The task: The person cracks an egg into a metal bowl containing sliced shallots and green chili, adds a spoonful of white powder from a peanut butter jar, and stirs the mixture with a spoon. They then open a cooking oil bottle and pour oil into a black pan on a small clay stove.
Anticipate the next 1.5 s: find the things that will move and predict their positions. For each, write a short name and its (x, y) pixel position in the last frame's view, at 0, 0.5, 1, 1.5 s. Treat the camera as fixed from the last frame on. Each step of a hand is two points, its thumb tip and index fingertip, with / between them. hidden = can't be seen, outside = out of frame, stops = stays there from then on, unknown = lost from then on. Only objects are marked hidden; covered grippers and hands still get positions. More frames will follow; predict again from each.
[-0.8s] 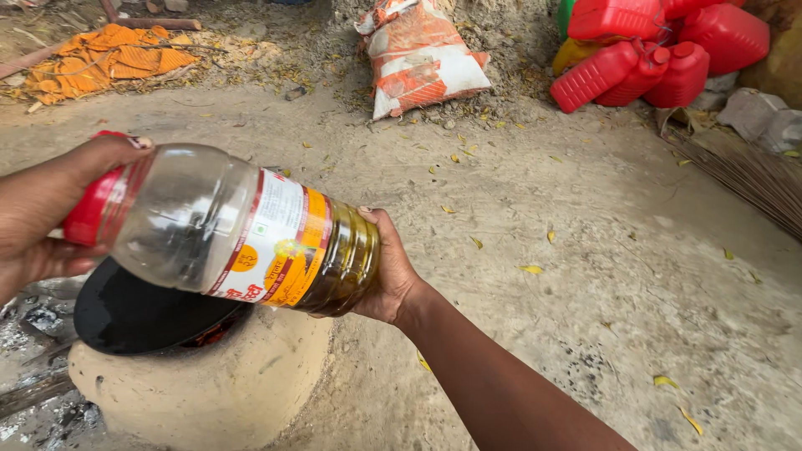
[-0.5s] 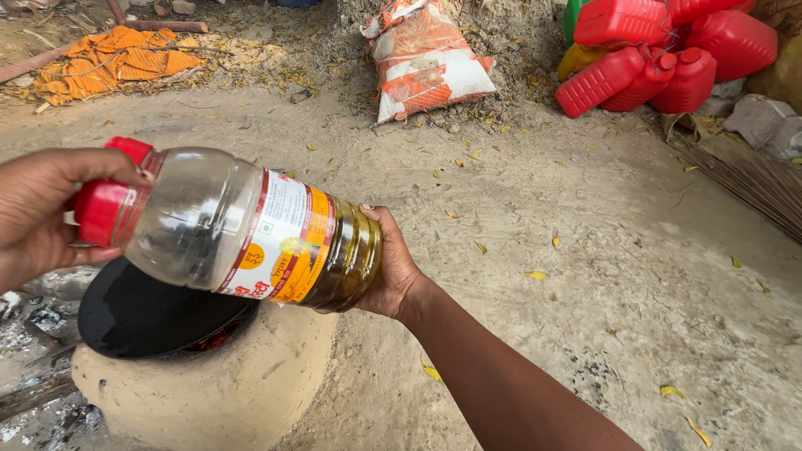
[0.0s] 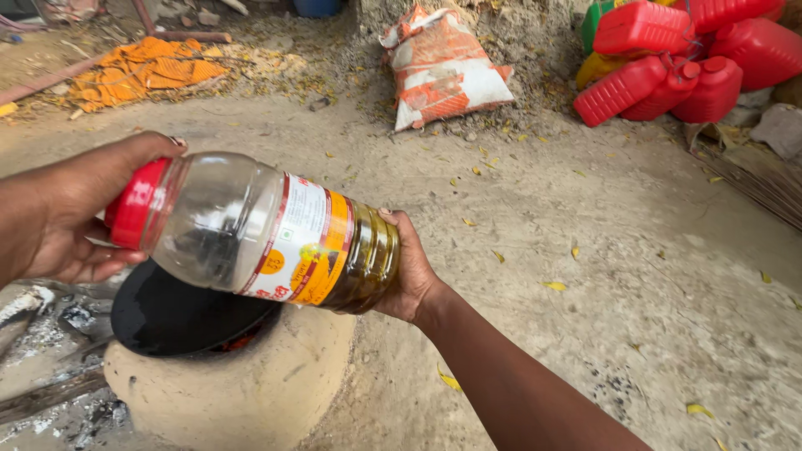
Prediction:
left hand: (172, 154)/(155, 211) (172, 167)/(169, 195) (178, 169)/(187, 189) (163, 149)/(169, 199)
right hand: (388, 207)/(333, 225) (388, 202)/(336, 222) (394, 198)/(346, 216) (387, 191)/(340, 210)

